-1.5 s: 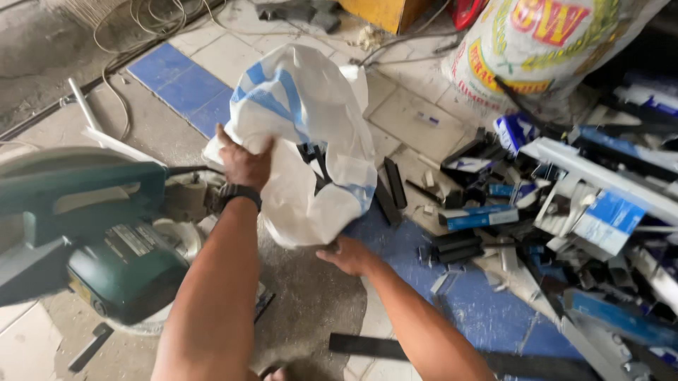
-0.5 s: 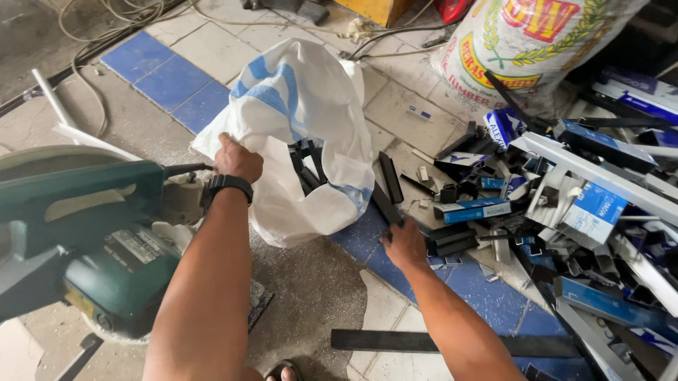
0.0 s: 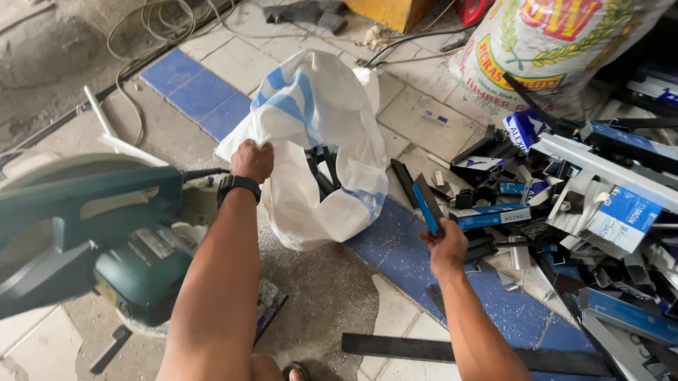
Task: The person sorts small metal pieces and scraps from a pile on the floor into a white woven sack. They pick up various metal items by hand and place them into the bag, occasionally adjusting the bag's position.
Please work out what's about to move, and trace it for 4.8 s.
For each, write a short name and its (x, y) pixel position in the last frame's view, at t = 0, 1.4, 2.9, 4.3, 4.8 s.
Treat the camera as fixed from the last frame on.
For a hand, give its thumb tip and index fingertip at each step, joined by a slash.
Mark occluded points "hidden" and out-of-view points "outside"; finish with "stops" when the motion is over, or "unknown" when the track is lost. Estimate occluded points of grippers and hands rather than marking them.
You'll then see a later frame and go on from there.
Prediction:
narrow black strip with blue film: (427, 204) (317, 162) stops
narrow black metal channel: (404, 182) (408, 202) (329, 155) stops
wide black metal profile: (477, 247) (477, 247) (477, 247) (460, 242) (424, 217)
right hand: (441, 219)/(438, 224) (413, 227)/(423, 212) (384, 206)/(390, 200) (452, 256)/(459, 252) (421, 228)/(426, 226)

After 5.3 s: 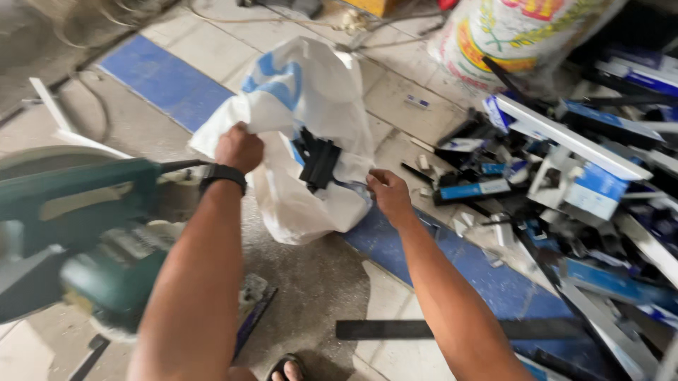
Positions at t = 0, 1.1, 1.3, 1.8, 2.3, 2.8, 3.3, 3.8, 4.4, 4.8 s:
white woven sack with blue stripes: (297, 140) (295, 142) (292, 140) (296, 140) (292, 142) (295, 155) (298, 147) (302, 138) stops
small thin metal offcuts: (429, 228) (349, 175) (337, 146) hidden hidden hidden hidden hidden hidden hidden
handful of small white metal scraps: (463, 223) (463, 223) (463, 223) (463, 223) (463, 223) (463, 223) (460, 231) (455, 224) (443, 240) (451, 239)
right hand: (370, 181)/(374, 176) (351, 187)/(358, 170) (338, 174)/(339, 148) (311, 186)/(304, 169) (357, 193)/(356, 183) (440, 267)/(435, 252) (458, 248)/(458, 247) (448, 232)/(463, 217) (434, 254)/(436, 248) (449, 245)/(459, 233)

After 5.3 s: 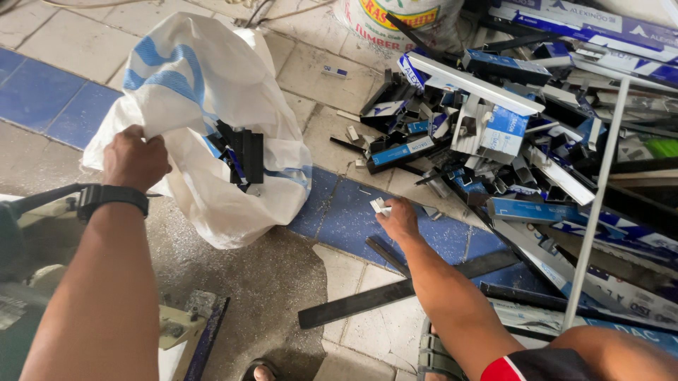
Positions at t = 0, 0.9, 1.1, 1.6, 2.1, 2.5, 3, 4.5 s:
handful of small white metal scraps: (380, 206) (289, 167) (216, 148) hidden hidden hidden hidden hidden
short silver metal piece: (438, 185) (438, 185) (438, 185) (438, 185) (438, 185) (438, 185) (453, 199) (251, 152)
left hand: (152, 143)/(158, 142) (160, 138)/(155, 136) (157, 141)/(153, 138) (142, 164)/(138, 167) (147, 155)/(149, 160) (151, 149)/(151, 157) (149, 150)/(149, 154) (160, 139)/(153, 137)
right hand: (378, 211)/(384, 204) (287, 158)/(294, 153) (234, 138)/(249, 126) (383, 171)/(386, 174) (428, 207)/(453, 196) (427, 207)/(442, 197) (429, 216)/(429, 208) (284, 153)/(293, 136)

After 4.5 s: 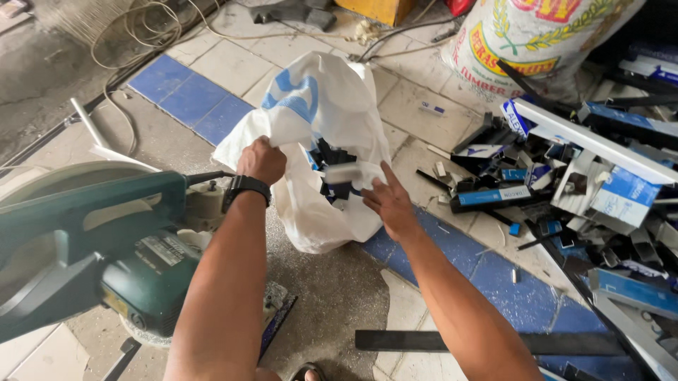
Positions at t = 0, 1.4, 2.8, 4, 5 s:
wide blue and white DACON profile: (626, 197) (626, 197) (627, 205) (530, 142) (432, 202)
left hand: (278, 150)/(272, 147) (267, 171)/(258, 172) (274, 165)/(267, 168) (278, 154)/(271, 157) (282, 153)/(277, 152)
right hand: (376, 180)/(385, 166) (539, 274)/(533, 279) (622, 217)/(644, 242) (493, 176)/(502, 184) (441, 197)/(460, 187)

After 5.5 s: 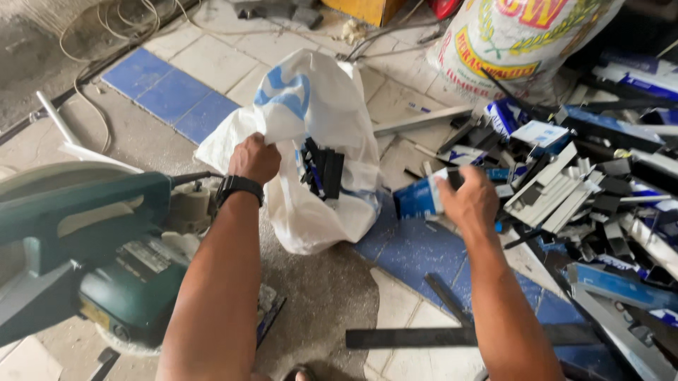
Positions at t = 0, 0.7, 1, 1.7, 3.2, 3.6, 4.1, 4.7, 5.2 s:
white woven sack with blue stripes: (305, 150) (305, 152) (308, 154) (311, 154) (302, 155) (304, 157) (303, 129) (300, 113) (310, 131)
wide blue and white DACON profile: (426, 196) (357, 155) (339, 142) stops
blue and black rectangular tube: (490, 201) (490, 201) (490, 201) (483, 212) (336, 139) (316, 127) stops
left hand: (273, 149)/(267, 150) (251, 136)/(246, 136) (243, 136)/(239, 137) (241, 142)/(244, 142) (237, 138)/(238, 136) (244, 144)/(243, 153) (225, 132)/(217, 135) (216, 131)/(211, 133) (248, 153)/(236, 144)
right hand: (438, 184)/(460, 174) (360, 166)/(377, 163) (374, 185)/(391, 172) (450, 231)/(454, 234) (330, 166)/(334, 167) (355, 206)/(373, 209) (393, 152)/(393, 148) (398, 116)/(394, 109) (391, 135)/(390, 140)

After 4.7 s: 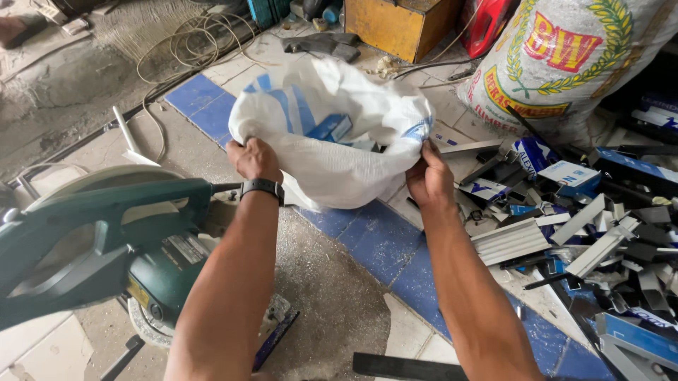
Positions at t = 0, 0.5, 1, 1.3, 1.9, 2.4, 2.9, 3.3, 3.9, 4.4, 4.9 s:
white woven sack with blue stripes: (331, 132) (339, 149) (341, 156) (341, 162) (342, 162) (353, 168) (415, 190) (401, 186) (405, 186) (403, 186) (398, 186)
white ribbed aluminium profile: (510, 241) (510, 241) (510, 241) (510, 241) (510, 241) (510, 241) (510, 241) (510, 241) (516, 240) (539, 222) (493, 158)
left hand: (255, 143)/(250, 144) (281, 165)/(271, 156) (284, 170)/(274, 171) (282, 168)/(262, 168) (291, 169)/(257, 148) (301, 179)/(281, 157) (378, 208)/(376, 169) (353, 194)/(333, 158) (364, 171)/(318, 152) (352, 188)/(347, 150) (350, 185)/(347, 158)
right hand: (423, 140)/(420, 134) (415, 158)/(414, 163) (414, 189)/(405, 184) (426, 189)/(417, 188) (430, 195)/(419, 200) (423, 201)/(427, 210) (515, 224)/(514, 233) (473, 210)/(463, 210) (481, 257)/(492, 255) (517, 244)/(519, 239) (483, 198)/(512, 187)

